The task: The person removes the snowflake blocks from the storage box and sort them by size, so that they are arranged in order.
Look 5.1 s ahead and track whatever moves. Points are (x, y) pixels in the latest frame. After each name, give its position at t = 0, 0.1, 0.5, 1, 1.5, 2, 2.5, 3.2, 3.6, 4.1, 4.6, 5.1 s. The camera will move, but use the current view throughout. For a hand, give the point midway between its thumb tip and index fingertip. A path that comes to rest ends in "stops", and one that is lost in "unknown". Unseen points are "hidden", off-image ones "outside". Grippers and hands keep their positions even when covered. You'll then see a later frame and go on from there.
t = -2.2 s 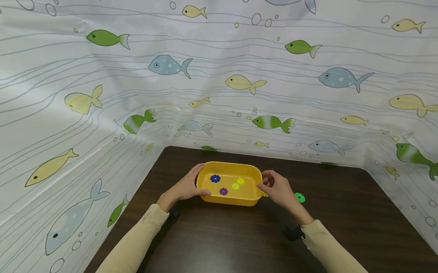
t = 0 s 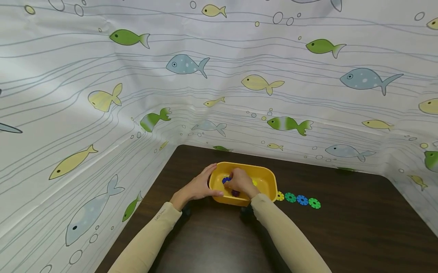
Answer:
dark blue snowflake block: (226, 180) (226, 181) (226, 181) (229, 177) (239, 178) (250, 180) (262, 182) (286, 188) (300, 191) (319, 197) (328, 201) (329, 204)
right hand: (223, 184) (223, 185) (222, 186) (225, 181) (234, 181) (245, 183) (258, 185) (284, 191) (298, 193) (317, 199) (327, 205) (328, 207)

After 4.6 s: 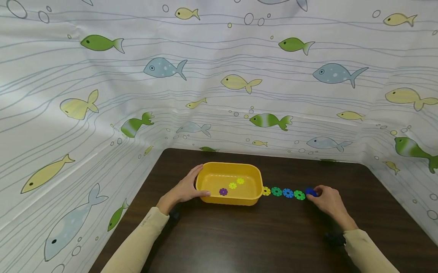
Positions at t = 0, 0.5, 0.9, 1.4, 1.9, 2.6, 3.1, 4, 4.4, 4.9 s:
right hand: (310, 196) (311, 198) (312, 196) (297, 186) (264, 181) (240, 180) (236, 184) (236, 185) (235, 184) (236, 187)

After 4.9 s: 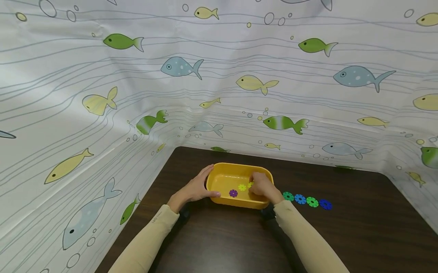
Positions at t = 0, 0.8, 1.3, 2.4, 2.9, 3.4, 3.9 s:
small lime-yellow snowflake block: (250, 184) (254, 183) (266, 184) (313, 197) (335, 201) (339, 205) (338, 205)
right hand: (247, 189) (249, 186) (262, 186) (309, 200) (332, 203) (337, 207) (336, 206)

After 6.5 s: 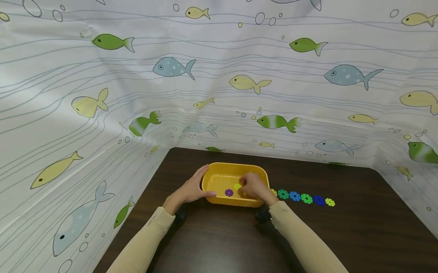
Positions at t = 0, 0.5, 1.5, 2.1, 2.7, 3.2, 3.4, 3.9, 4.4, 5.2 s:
small lime-yellow snowflake block: (237, 187) (237, 187) (238, 185) (238, 185) (248, 181) (277, 185) (293, 188) (326, 197) (342, 199) (341, 201)
right hand: (235, 189) (234, 190) (234, 189) (233, 189) (244, 184) (273, 188) (289, 191) (323, 199) (340, 200) (341, 201)

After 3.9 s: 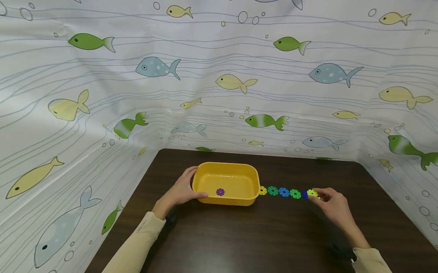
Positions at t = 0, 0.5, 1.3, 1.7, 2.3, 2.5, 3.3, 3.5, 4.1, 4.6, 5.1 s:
small lime-yellow snowflake block: (312, 193) (328, 195) stops
right hand: (310, 195) (327, 196) (328, 197) (328, 194) (293, 185) (276, 186) (227, 196) (225, 199) (224, 200) (216, 194) (217, 196)

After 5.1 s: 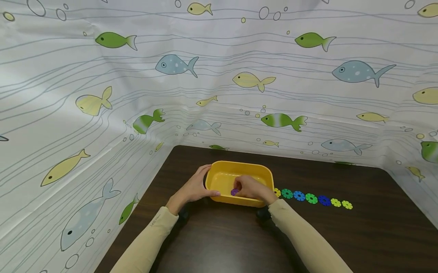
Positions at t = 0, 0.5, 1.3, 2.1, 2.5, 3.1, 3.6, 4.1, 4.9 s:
purple snowflake block: (234, 192) (235, 192) (240, 187) (271, 181) (290, 185) (334, 195) (357, 203) stops
right hand: (230, 195) (229, 195) (235, 191) (267, 184) (287, 187) (331, 197) (356, 203) (358, 205) (356, 196)

